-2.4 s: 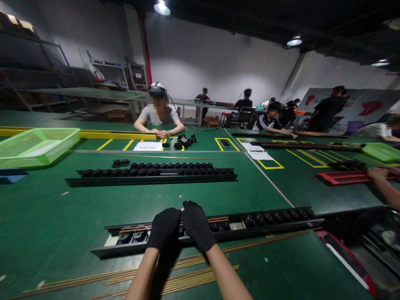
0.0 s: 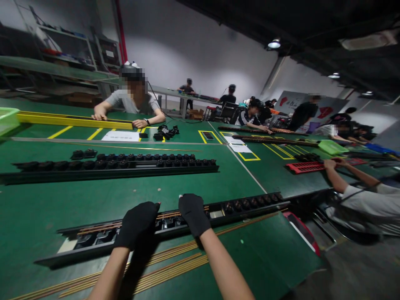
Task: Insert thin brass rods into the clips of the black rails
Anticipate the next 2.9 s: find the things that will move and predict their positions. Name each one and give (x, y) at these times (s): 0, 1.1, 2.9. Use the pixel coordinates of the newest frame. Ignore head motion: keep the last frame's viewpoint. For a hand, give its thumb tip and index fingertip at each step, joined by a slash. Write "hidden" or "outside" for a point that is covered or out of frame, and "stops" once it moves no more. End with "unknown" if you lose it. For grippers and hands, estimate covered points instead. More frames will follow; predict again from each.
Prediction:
right hand: (182, 196)/(182, 200) (171, 202)/(169, 203) (171, 188)/(170, 180)

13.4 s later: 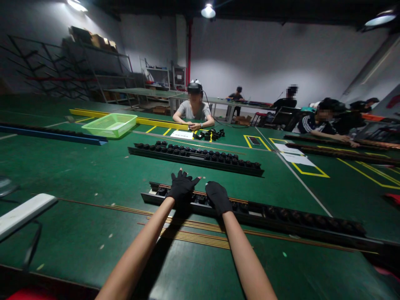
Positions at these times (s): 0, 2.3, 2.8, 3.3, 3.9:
left hand: (192, 187)/(199, 177) (180, 176)/(175, 168) (185, 180)/(183, 171) (187, 171)/(182, 161) (191, 181)/(186, 171)

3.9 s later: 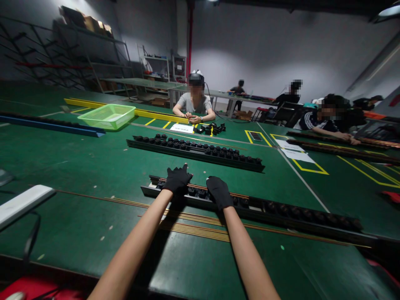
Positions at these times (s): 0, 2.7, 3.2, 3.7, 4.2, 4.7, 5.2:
left hand: (192, 175)/(187, 164) (212, 187)/(213, 174) unknown

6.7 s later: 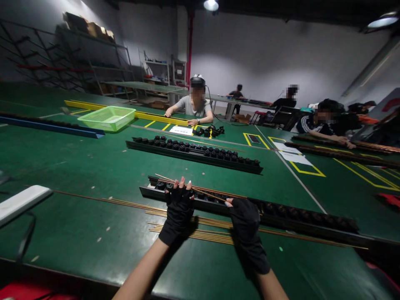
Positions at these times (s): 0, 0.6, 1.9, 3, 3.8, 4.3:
right hand: (230, 203)/(227, 203) (223, 196)/(221, 197) (226, 194)/(224, 195) (259, 194)/(252, 196) (258, 196)/(250, 196) (236, 194)/(238, 183)

